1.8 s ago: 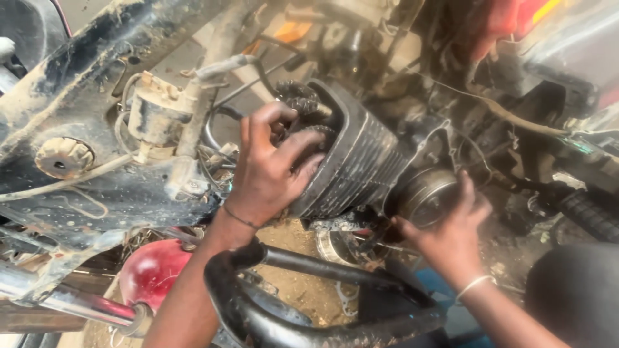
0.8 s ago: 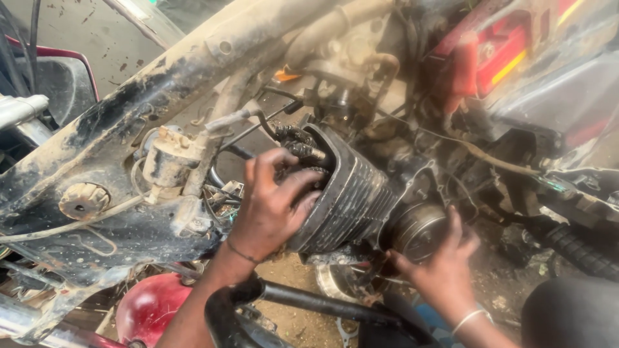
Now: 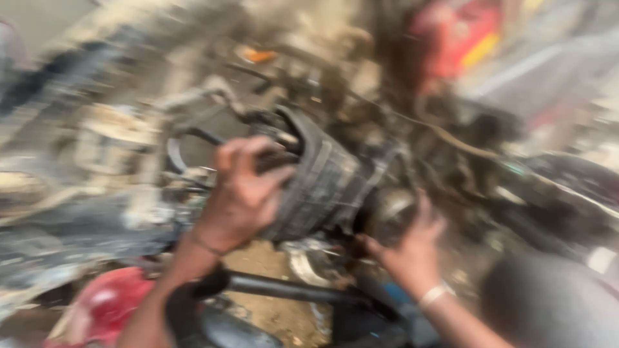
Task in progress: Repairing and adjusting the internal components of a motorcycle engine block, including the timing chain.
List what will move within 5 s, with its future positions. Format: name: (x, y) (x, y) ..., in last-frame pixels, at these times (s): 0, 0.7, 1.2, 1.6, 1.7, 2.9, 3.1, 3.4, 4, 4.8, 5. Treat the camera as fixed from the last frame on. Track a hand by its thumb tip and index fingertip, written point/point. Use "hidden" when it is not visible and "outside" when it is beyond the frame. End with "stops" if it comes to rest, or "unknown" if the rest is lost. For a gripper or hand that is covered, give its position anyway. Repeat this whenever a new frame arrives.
cam sprocket with timing chain: (276, 160) (256, 160) (270, 160) (283, 161) (285, 160) (291, 160) (289, 158) (290, 158) (291, 161) (287, 164) (287, 165)
left hand: (277, 190)/(288, 170) (273, 184)/(274, 170) (276, 177)/(282, 171) (285, 181)/(285, 168) (282, 180)/(287, 173) (286, 180)/(287, 167) (286, 178)/(292, 165) (291, 180)/(285, 166) (279, 173)/(284, 164) (265, 193)/(286, 169) (198, 230)/(226, 201)
right hand: (365, 242)/(426, 189) (356, 239)/(416, 186) (358, 239)/(419, 184) (362, 241)/(420, 187) (363, 241)/(421, 187) (359, 242)/(415, 187) (359, 241)/(415, 188) (359, 240)/(414, 186) (356, 237)/(415, 186) (361, 238)/(413, 187) (373, 232)/(415, 190)

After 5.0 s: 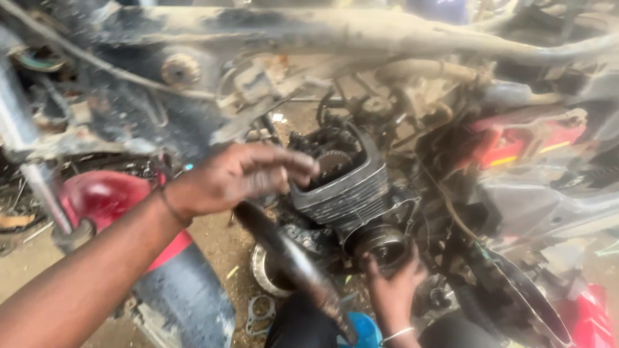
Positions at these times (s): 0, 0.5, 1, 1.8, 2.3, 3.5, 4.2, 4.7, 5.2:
round metal flywheel rotor: (380, 246) (347, 249) stops
left hand: (284, 173)/(309, 164) (227, 228)/(259, 218) (212, 223)/(246, 212) (278, 166)/(274, 147) (275, 160)/(277, 160) (275, 178)/(283, 162) (279, 171)/(286, 166) stops
right hand: (367, 258)/(416, 241) (333, 151)/(341, 119) (339, 164)/(327, 137) (330, 129)/(321, 130) (333, 131)/(327, 131) (336, 136)/(340, 141) (346, 134)/(349, 135) (334, 133)/(335, 141) (334, 135)/(336, 140)

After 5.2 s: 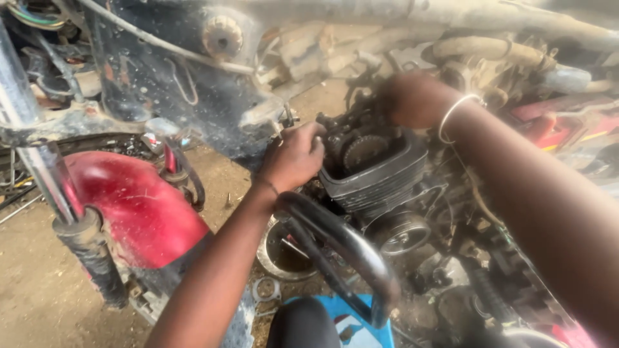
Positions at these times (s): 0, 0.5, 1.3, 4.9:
left hand: (322, 147)/(328, 140) (323, 155)/(332, 134) (332, 175)/(329, 111) (365, 173)/(416, 147)
right hand: (389, 110)/(386, 116) (396, 120)/(385, 117) (403, 121)/(385, 113) outside/(445, 339)

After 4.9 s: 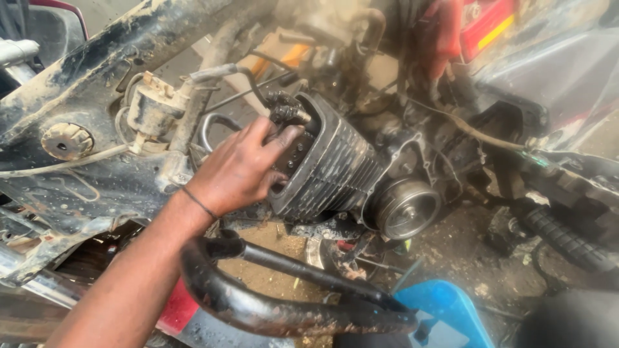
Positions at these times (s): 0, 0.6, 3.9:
round metal flywheel rotor: (404, 208) (403, 199) (426, 168)
right hand: outside/(488, 319) (410, 229)/(385, 186) (387, 245)/(387, 239)

